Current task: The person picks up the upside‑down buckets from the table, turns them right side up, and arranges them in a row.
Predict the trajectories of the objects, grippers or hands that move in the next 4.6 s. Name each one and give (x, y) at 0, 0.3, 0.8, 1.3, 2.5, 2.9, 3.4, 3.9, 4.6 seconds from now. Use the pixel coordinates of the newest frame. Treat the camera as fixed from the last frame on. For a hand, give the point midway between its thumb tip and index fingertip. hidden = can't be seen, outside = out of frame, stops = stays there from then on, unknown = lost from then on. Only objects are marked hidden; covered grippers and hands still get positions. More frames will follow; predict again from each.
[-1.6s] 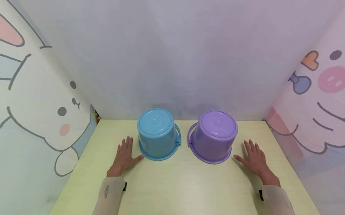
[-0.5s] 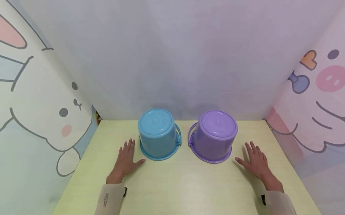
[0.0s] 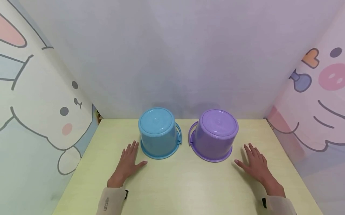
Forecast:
left hand: (140, 154) (141, 157) (143, 159) (145, 162) (153, 166) (154, 167) (153, 166) stops
right hand: (243, 155) (242, 157) (238, 161) (232, 165) (193, 170) (181, 165) (173, 162) stops

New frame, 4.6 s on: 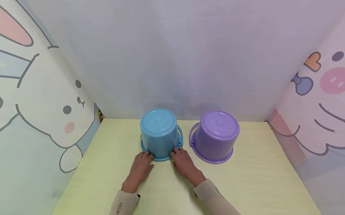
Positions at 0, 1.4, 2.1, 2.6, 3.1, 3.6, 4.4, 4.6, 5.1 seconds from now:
blue plastic bucket: (161, 134) (160, 131) (160, 129) (160, 126) (160, 132) stops
left hand: (152, 165) (147, 157) (146, 151) (146, 146) (146, 141) (147, 140) (147, 140) (146, 140) (143, 139)
right hand: (172, 162) (171, 156) (171, 151) (172, 148) (172, 145) (175, 144) (177, 157) stops

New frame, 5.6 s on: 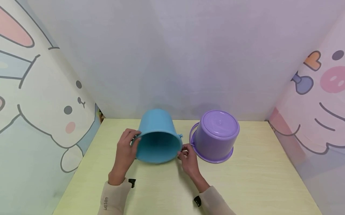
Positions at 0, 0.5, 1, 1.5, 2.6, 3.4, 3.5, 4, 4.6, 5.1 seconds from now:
left hand: (139, 137) (137, 137) (135, 137) (134, 136) (130, 134) (129, 131) (129, 131) (128, 130) (129, 127) (127, 126)
right hand: (179, 153) (181, 148) (182, 145) (183, 140) (183, 138) (182, 130) (181, 129) (179, 129) (178, 124) (179, 124)

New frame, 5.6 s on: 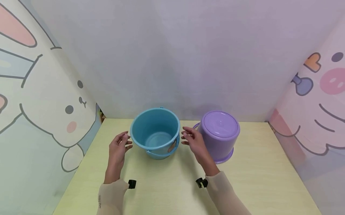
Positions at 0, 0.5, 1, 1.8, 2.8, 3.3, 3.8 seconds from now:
left hand: (125, 135) (133, 151) (145, 162) (164, 169) (187, 169) (197, 165) (203, 166)
right hand: (184, 132) (188, 144) (195, 152) (208, 160) (222, 165) (224, 166) (227, 166)

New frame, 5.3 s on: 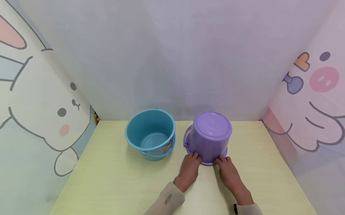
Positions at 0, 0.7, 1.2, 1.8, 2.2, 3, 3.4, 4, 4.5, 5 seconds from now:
purple plastic bucket: (209, 138) (209, 135) (208, 133) (208, 132) (207, 129) (205, 134) (207, 136) stops
left hand: (198, 167) (200, 162) (200, 159) (201, 156) (202, 153) (200, 147) (199, 146) stops
right hand: (220, 168) (221, 164) (226, 159) (227, 155) (228, 150) (225, 141) (233, 141) (235, 151) (229, 155) (229, 155)

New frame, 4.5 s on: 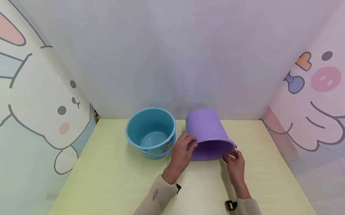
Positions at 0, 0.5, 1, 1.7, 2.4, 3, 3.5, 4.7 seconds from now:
purple plastic bucket: (209, 135) (209, 136) (209, 138) (210, 140) (210, 141) (211, 143) (211, 140) (212, 137)
left hand: (199, 145) (198, 144) (197, 143) (195, 142) (193, 140) (191, 138) (189, 137) (190, 134)
right hand: (229, 154) (229, 154) (233, 152) (236, 148) (237, 143) (238, 139) (237, 143) (238, 133)

